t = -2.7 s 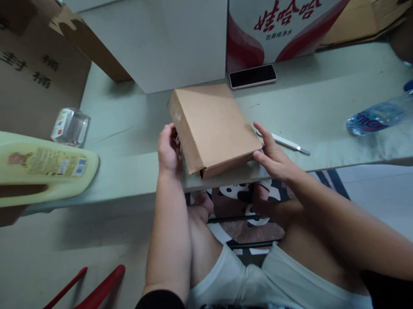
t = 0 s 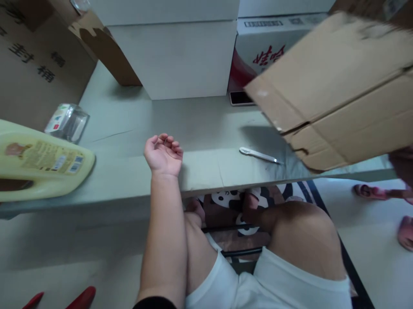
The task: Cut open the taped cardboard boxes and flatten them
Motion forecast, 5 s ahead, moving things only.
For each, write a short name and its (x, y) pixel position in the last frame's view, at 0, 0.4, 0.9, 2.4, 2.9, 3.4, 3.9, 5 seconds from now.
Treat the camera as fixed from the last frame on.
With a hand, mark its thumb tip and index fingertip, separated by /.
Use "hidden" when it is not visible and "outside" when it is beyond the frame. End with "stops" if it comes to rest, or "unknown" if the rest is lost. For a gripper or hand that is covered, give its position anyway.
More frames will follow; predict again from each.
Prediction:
brown cardboard box: (110, 53) (110, 53) (110, 53) (107, 95) (159, 132) (218, 174) (234, 154) (210, 132)
left hand: (157, 135)/(162, 138) (164, 134)/(168, 137) (156, 134)/(161, 137) (96, 167)/(97, 165) unknown

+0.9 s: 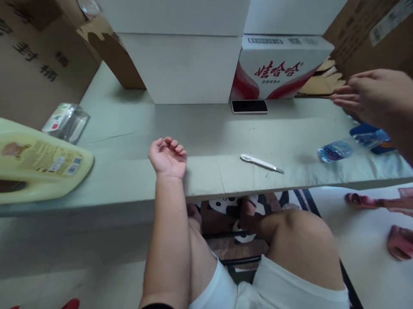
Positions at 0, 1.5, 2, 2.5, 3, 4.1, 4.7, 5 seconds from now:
brown cardboard box: (115, 56) (105, 99) (161, 135) (225, 177) (240, 159) (216, 138) (250, 138) (236, 141)
left hand: (161, 138)/(167, 142) (97, 169)/(98, 168) unknown
right hand: (341, 84)/(339, 85) (127, 107)/(119, 107) (243, 201)/(231, 187) (257, 211)/(260, 203) (285, 167)/(275, 144) (268, 157)/(249, 153) (282, 167)/(275, 151) (263, 172)/(260, 150)

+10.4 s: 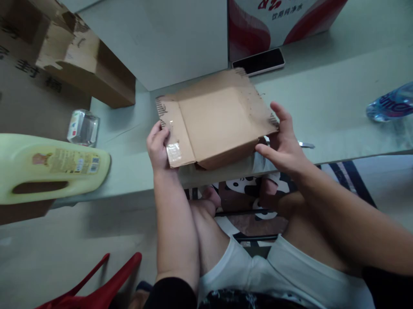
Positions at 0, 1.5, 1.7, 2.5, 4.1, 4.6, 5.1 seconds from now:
brown cardboard box: (216, 120) (220, 141) (218, 136) (211, 118) outside stops
right hand: (253, 146)/(267, 103) (281, 131)/(278, 128) (280, 121)/(285, 109) (259, 124)/(268, 131) outside (249, 71)/(244, 70) (92, 99)/(88, 96)

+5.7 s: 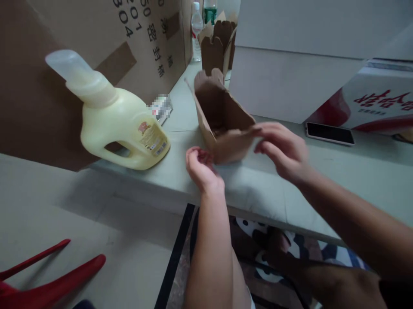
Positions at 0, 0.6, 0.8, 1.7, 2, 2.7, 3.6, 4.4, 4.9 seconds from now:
brown cardboard box: (223, 120) (305, 178) (309, 180) (296, 181) (293, 183) (282, 152) (311, 183) stops
left hand: (196, 152)/(197, 151) (285, 150)/(285, 152) (314, 161)/(302, 164) (307, 175)/(295, 168) (307, 185)/(295, 177) (269, 189)/(261, 181) (405, 268)/(389, 236) (384, 258)/(373, 234) (388, 263)/(383, 241)
right hand: (261, 141)/(251, 141) (390, 210)/(393, 195) (390, 211)/outside (412, 222)/(391, 211) outside/(394, 212) outside/(386, 194) outside/(393, 224) outside outside

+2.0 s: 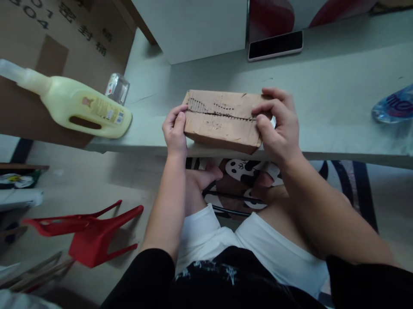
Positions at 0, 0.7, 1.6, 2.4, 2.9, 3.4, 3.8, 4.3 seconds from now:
brown cardboard box: (223, 120) (205, 92) (225, 114) (224, 115) (220, 113) stops
white utility knife: hidden hidden hidden (348, 69) (303, 122) (282, 152) (287, 159) (275, 162)
left hand: (181, 112)/(186, 110) (174, 126)/(176, 123) (221, 148)/(235, 132) (219, 147)/(230, 136) stops
right hand: (256, 117)/(250, 113) (259, 132)/(251, 99) (260, 129)/(251, 124) (321, 92)/(337, 66) (259, 131)/(265, 125) (256, 141)/(250, 142) (257, 141)/(253, 148) (252, 143)/(246, 149)

